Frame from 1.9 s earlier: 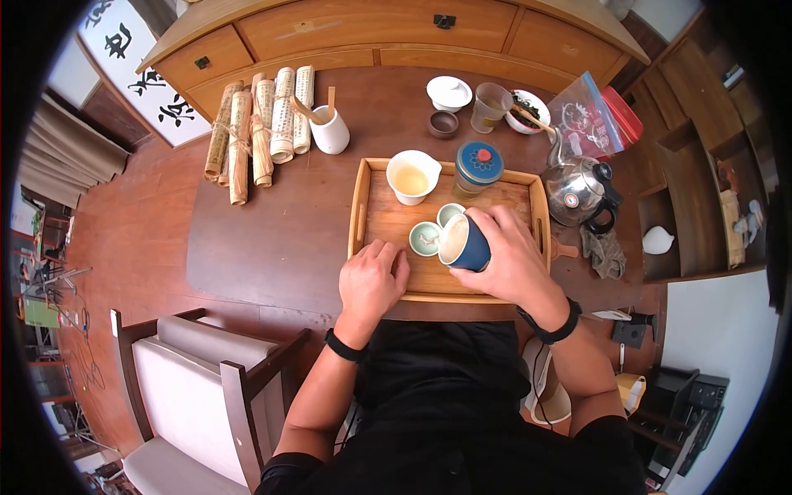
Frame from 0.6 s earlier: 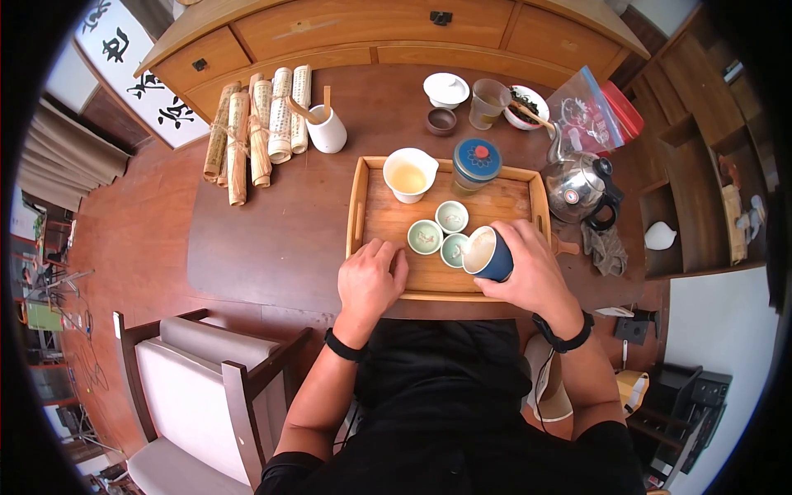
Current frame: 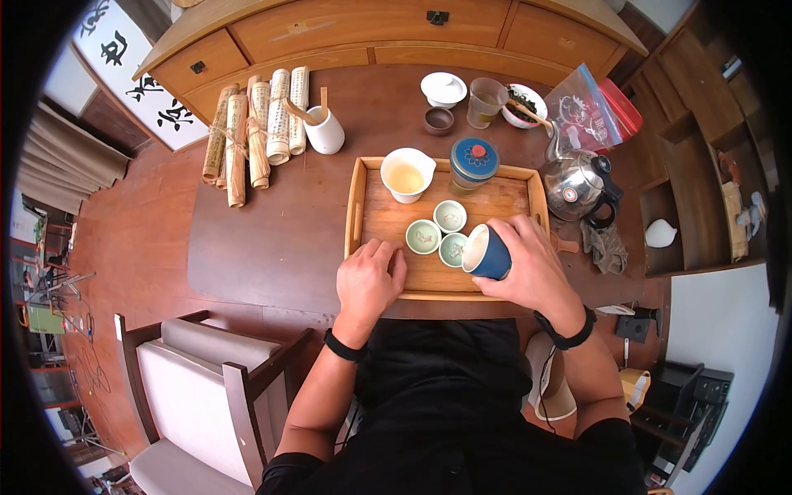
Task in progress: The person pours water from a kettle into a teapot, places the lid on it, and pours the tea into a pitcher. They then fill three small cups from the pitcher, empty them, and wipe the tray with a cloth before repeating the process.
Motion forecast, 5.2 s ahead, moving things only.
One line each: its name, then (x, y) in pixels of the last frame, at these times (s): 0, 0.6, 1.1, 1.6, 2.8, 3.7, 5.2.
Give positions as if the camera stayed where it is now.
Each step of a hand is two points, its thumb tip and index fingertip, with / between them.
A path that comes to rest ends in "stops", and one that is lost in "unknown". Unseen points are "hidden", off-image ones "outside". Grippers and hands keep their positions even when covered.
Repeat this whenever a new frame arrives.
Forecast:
blue ceramic pitcher: (486, 252) (490, 254) (515, 220) (515, 214) stops
small green teacup: (423, 236) (423, 236) (423, 236) (424, 237) (392, 181) (414, 243) (429, 241)
small green teacup: (454, 250) (454, 250) (454, 250) (454, 250) (454, 250) (454, 250) (399, 167)
left hand: (399, 253)/(397, 249) (398, 252)/(396, 249) (398, 251)/(396, 247) (419, 263)/(411, 217) (400, 200)/(379, 164) (416, 263)/(400, 225) (403, 187)/(390, 144)
right hand: (483, 280)/(493, 224) (487, 280)/(497, 224) (499, 241)/(523, 197) (499, 250)/(531, 212) stops

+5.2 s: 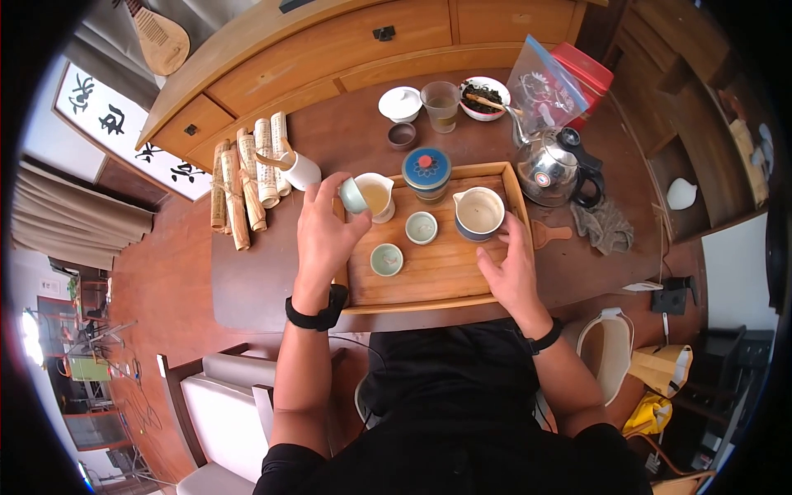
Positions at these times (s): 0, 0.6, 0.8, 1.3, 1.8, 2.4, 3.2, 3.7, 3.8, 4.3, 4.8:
small green teacup: (353, 196) (425, 266) stops
small green teacup: (421, 228) (421, 228) (421, 228) (422, 227) (413, 235) (355, 200) (410, 236) stops
left hand: (361, 212)/(340, 177) (427, 285)/(412, 251) (429, 262)/(404, 231) (430, 244)/(407, 219) (421, 252)/(397, 218) (366, 215)/(350, 180) (421, 253)/(397, 225) (416, 267)/(406, 250) (416, 265)/(407, 251) stops

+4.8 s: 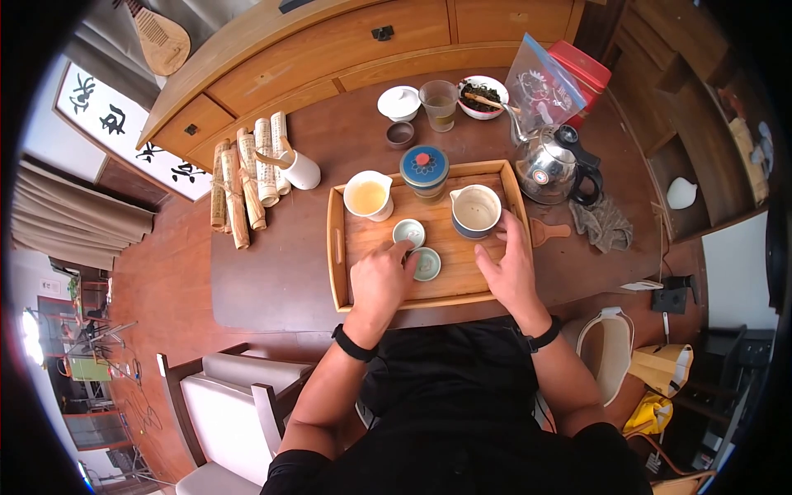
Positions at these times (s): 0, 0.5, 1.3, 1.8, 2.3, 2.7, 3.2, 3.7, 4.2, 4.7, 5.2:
white spouted pitcher: (369, 196) (369, 196) (360, 191) (450, 113) (551, 124) (558, 131) (582, 143) (394, 121) (374, 202) stops
left hand: (416, 257)/(407, 247) (379, 229)/(359, 211) (372, 207)/(348, 169) (465, 141)/(435, 77) (552, 149)/(545, 99) (554, 150)/(556, 104) (568, 154)/(574, 119) (420, 158)/(391, 71) (386, 222)/(362, 178) (384, 308)/(371, 298) (404, 272)/(395, 253)
right hand: (477, 247)/(500, 208) (548, 234)/(570, 202) (602, 162)/(592, 156) (601, 164)/(592, 159) (601, 163)/(591, 159) (603, 163)/(593, 160) (599, 166)/(591, 162) (602, 169)/(592, 160) (605, 168)/(595, 162) (601, 172)/(598, 167) (600, 147)/(586, 162)

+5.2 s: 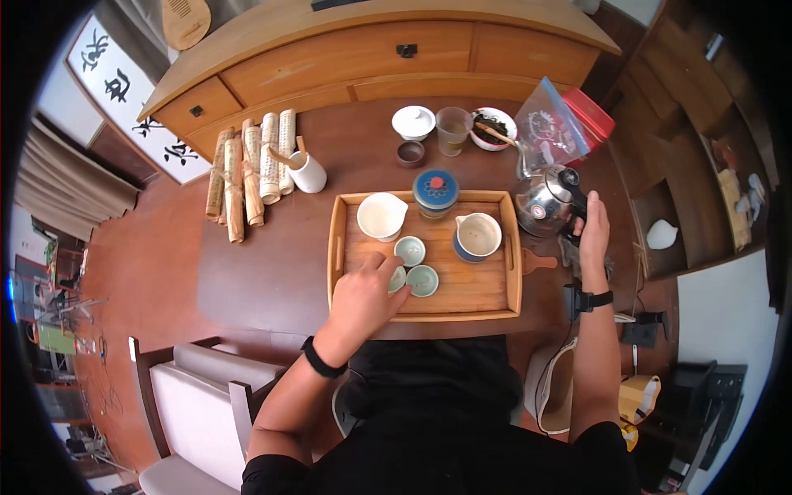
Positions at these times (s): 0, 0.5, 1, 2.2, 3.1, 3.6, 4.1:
steel gooseneck kettle: (548, 202) (550, 203) (578, 251) (568, 265) (566, 260) (570, 259) (576, 232)
left hand: (405, 287)/(399, 267) (411, 275)/(404, 263) (372, 275)/(366, 276) stops
right hand: (596, 191)/(580, 203) (573, 211)/(573, 210) (609, 256)/(611, 249) (580, 273)/(606, 271) (573, 266)/(601, 255) (581, 258)/(603, 259) (609, 243)/(610, 232)

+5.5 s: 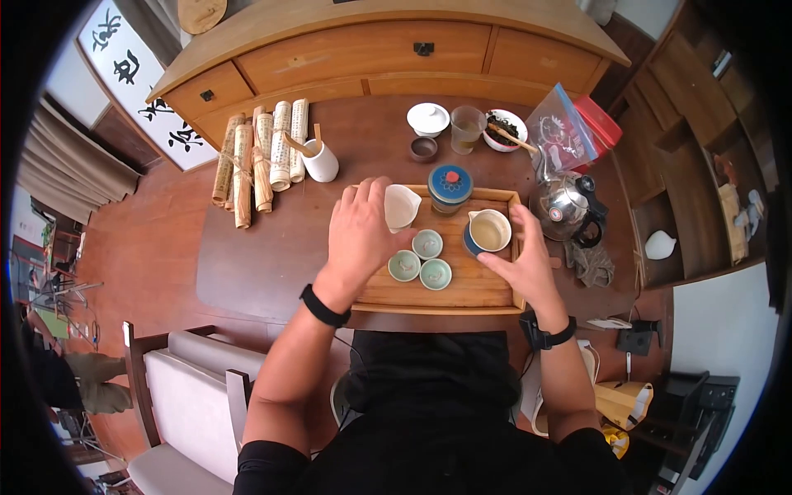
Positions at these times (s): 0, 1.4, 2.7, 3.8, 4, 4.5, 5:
blue ceramic pitcher: (488, 233) (459, 246) (467, 274) (465, 264) (446, 262) (432, 264) (430, 264)
left hand: (406, 223)/(391, 186) (407, 285)/(389, 255) stops
right hand: (483, 254)/(516, 205) (455, 272)/(458, 219) (467, 301)/(467, 244) (461, 295)/(464, 236) (445, 291)/(446, 231) (433, 291)/(430, 233) (434, 290)/(429, 233)

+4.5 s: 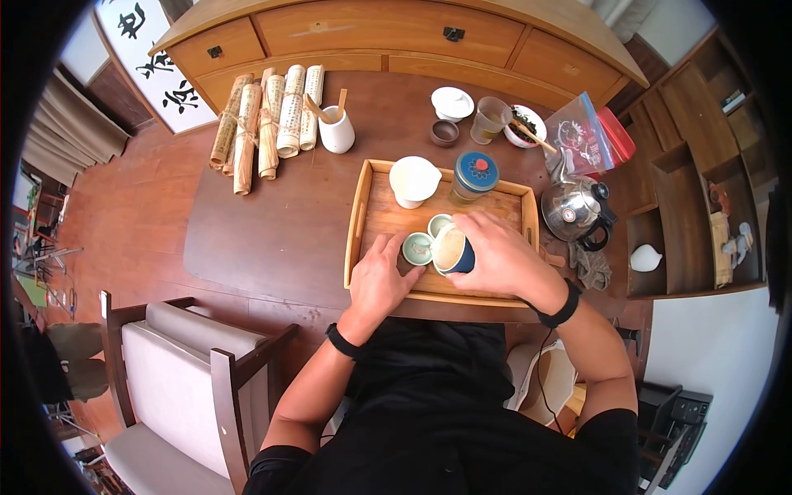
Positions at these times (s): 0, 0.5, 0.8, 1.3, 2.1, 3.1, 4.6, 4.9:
blue ceramic pitcher: (454, 250) (453, 250) (462, 243) (505, 220) stops
small green teacup: (418, 249) (418, 249) (418, 249) (418, 249) (405, 238) (415, 172) (426, 248) (426, 248)
small green teacup: (448, 261) (448, 261) (448, 261) (448, 261) (448, 261) (448, 261) (421, 231) (396, 176)
left hand: (418, 268)/(404, 235) (417, 268)/(405, 234) (417, 267)/(405, 234) (419, 269)/(405, 234) (408, 262)/(395, 225) (411, 191)/(416, 152) (429, 248)/(409, 212) (404, 197)/(390, 160)
right hand: (453, 278)/(454, 218) (455, 276)/(455, 218) (464, 271)/(464, 212) (494, 238)/(515, 197) (508, 261)/(526, 236) (505, 264)/(517, 242) stops

